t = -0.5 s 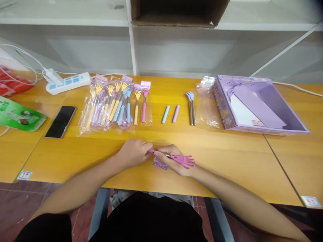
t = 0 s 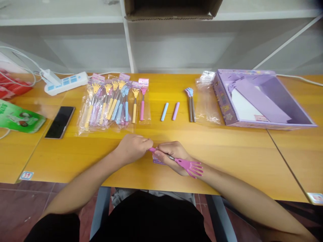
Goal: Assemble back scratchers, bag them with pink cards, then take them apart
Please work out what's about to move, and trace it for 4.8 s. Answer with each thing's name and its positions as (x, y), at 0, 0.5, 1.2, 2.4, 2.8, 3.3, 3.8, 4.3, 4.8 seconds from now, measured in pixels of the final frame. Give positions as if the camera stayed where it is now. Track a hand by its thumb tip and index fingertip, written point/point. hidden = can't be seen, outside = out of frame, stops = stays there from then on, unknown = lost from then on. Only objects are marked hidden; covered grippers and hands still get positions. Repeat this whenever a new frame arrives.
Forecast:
pink back scratcher with metal shaft: (179, 161) (238, 125) (194, 104) stops
pink handle grip: (152, 149) (126, 121) (130, 128) (162, 108) (167, 110) stops
pink back scratcher with metal shaft: (143, 95) (143, 95) (143, 95) (143, 95) (144, 93) (154, 128) (143, 133) (148, 143) (148, 144)
pink handle grip: (142, 110) (142, 110) (142, 110) (142, 110) (142, 113) (137, 155) (128, 156) (123, 159) (122, 159)
clear plastic bag: (144, 104) (144, 104) (144, 104) (144, 104) (144, 98) (148, 142) (139, 144) (142, 148) (143, 147)
pink label card: (143, 83) (143, 83) (143, 83) (143, 83) (143, 83) (169, 107) (158, 114) (166, 126) (167, 129)
left hand: (149, 143)/(143, 150) (125, 122)/(120, 129) (131, 129)/(125, 133) (162, 109)/(162, 107) (146, 105)/(138, 95) (162, 138)/(164, 118) (153, 140)/(150, 115) (154, 150)/(158, 128) (153, 153)/(160, 131)
right hand: (154, 153)/(164, 163) (217, 114)/(220, 129) (193, 105)/(194, 106) (191, 111)/(193, 116) (193, 110)/(196, 117) (172, 131)/(163, 117) (166, 132)/(160, 113) (172, 124)/(172, 127) (174, 125)/(173, 124)

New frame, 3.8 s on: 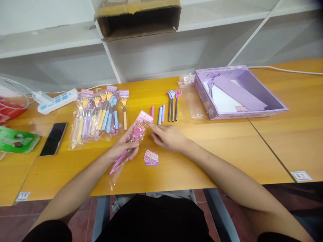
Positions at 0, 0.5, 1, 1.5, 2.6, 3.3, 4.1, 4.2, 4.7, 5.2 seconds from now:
pink back scratcher with metal shaft: (132, 139) (135, 147) (136, 148) (136, 149) (136, 149) (150, 132) (139, 120) (138, 120) (161, 151) (160, 158)
pink handle grip: (119, 162) (114, 165) (112, 166) (113, 165) (122, 169) (138, 142) (132, 134) (130, 136) (144, 150) (144, 153)
clear plastic bag: (127, 149) (129, 153) (130, 152) (131, 153) (139, 146) (201, 73) (196, 98) (188, 99) (189, 97) (189, 97)
pink label card: (145, 119) (153, 129) (154, 132) (155, 133) (151, 157) stops
left hand: (141, 144)/(138, 121) (143, 154)/(147, 132) (142, 156)/(149, 135) (142, 156)/(148, 135) (146, 159)/(146, 160) (139, 145)/(141, 150) (134, 136)/(132, 147) (131, 134)/(133, 146) (147, 151)/(144, 154) (137, 148)/(134, 154)
right hand: (154, 134)/(145, 119) (155, 127)/(158, 130) (158, 128)/(158, 127) (158, 133)/(159, 132) (158, 123)/(160, 133) outside/(220, 8) (192, 74)/(192, 73) (182, 86)/(181, 80) (141, 148)/(151, 157) (150, 148)/(163, 159)

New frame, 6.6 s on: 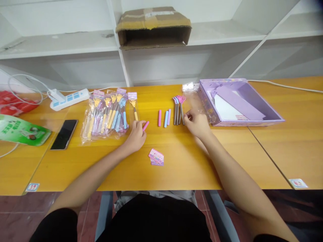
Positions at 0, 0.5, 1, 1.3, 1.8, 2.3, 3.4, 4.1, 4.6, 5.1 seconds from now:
pink handle grip: (145, 126) (159, 118) stops
yellow back scratcher with metal shaft: (134, 106) (135, 100) (148, 113) (161, 133) (157, 137) (142, 153) (135, 146) (164, 142) (160, 144) (156, 134)
yellow handle grip: (136, 117) (140, 120) (144, 124) (146, 144) (143, 144) (127, 170) (123, 165) (146, 156) (143, 153) (142, 147)
clear plastic bag: (134, 111) (136, 103) (145, 120) (155, 137) (150, 140) (136, 159) (131, 152) (173, 135) (193, 113) (206, 98)
pink label card: (132, 96) (134, 92) (152, 103) (172, 122) (173, 126) (159, 139) (160, 151) (157, 156) stops
left hand: (143, 132)/(147, 123) (142, 114)/(140, 107) (140, 130)/(136, 105) (140, 152)/(149, 129) (143, 149)/(150, 137) (154, 149)/(156, 142) (145, 142)/(141, 134) (147, 167)/(149, 166) (148, 170)/(149, 165) (149, 158)/(142, 156)
right hand: (185, 116)/(185, 119) (189, 115)/(189, 119) (181, 120)/(178, 118) (169, 124)/(175, 111) (167, 129)/(171, 118) (161, 136)/(161, 140) (160, 147)/(161, 150) (194, 120)/(186, 127) unknown

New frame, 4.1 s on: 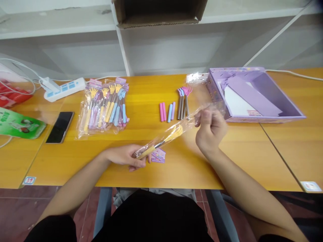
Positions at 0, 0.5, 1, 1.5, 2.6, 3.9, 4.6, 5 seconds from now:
yellow back scratcher with metal shaft: (167, 139) (162, 142) (158, 131) (158, 125) (216, 120) (186, 101) (189, 100) (189, 100)
yellow handle grip: (145, 154) (144, 151) (143, 145) (147, 137) (130, 123) (140, 129) (160, 117) (160, 117)
clear plastic bag: (177, 131) (199, 106) (214, 90) (203, 93) stops
left hand: (147, 166)/(148, 164) (147, 169)/(148, 163) (149, 156)/(141, 153) (147, 139)/(145, 149) (130, 126)/(130, 125) (139, 134)/(141, 129) (132, 109)/(130, 103) (115, 100)/(110, 92)

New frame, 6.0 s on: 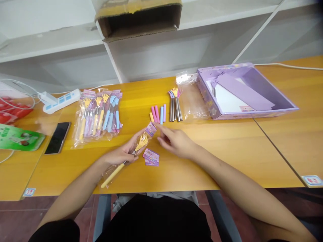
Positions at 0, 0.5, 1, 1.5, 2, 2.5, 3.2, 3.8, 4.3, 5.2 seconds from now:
yellow back scratcher with metal shaft: (136, 149) (128, 142) (140, 155) (154, 129) (146, 142) (145, 131) (164, 166) (174, 183) (179, 192) (213, 136)
yellow handle grip: (112, 176) (105, 168) (124, 182) (132, 155) (123, 169) (126, 162) (143, 157) (149, 164) (149, 169) (135, 128)
clear plastic bag: (127, 158) (123, 148) (133, 158) (129, 134) (175, 61) (188, 100) (179, 100) stops
pink label card: (151, 130) (164, 129) (154, 158) stops
left hand: (137, 159)/(146, 130) (127, 153)/(135, 128) (142, 171)/(146, 169) (135, 164)/(142, 165) (139, 163)/(140, 165) (139, 147)/(142, 147) (144, 157)/(141, 160) (148, 158)/(145, 161) (146, 162)/(142, 165) (132, 133)/(134, 121)
right hand: (159, 139)/(151, 125) (166, 127)/(167, 131) (157, 140)/(154, 146) (166, 105)/(170, 113) (175, 83)/(179, 84) (199, 84)/(198, 78) (138, 159)/(147, 168) (150, 171)/(159, 179) (154, 180)/(166, 190) (183, 129)/(191, 138)

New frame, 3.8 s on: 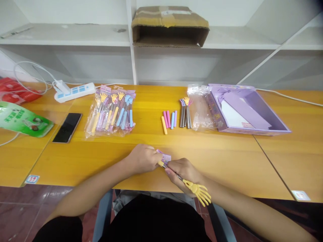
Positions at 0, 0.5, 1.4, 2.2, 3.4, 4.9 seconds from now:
yellow back scratcher with metal shaft: (187, 183) (192, 191) (231, 142) (193, 109) (190, 112) (192, 124)
yellow handle grip: (160, 163) (161, 167) (151, 127) (161, 121) stops
bagged yellow back scratcher: (116, 112) (116, 112) (116, 112) (116, 112) (117, 105) (147, 122)
left hand: (160, 158)/(156, 160) (159, 161)/(154, 164) (147, 132)/(149, 121) (157, 126)/(159, 118) (127, 103)/(119, 97) (154, 128)/(166, 108)
right hand: (166, 170)/(174, 178) (172, 177)/(182, 187) (206, 134)/(211, 143) (191, 105)/(188, 104) (186, 102)/(186, 102) (174, 98)/(173, 104)

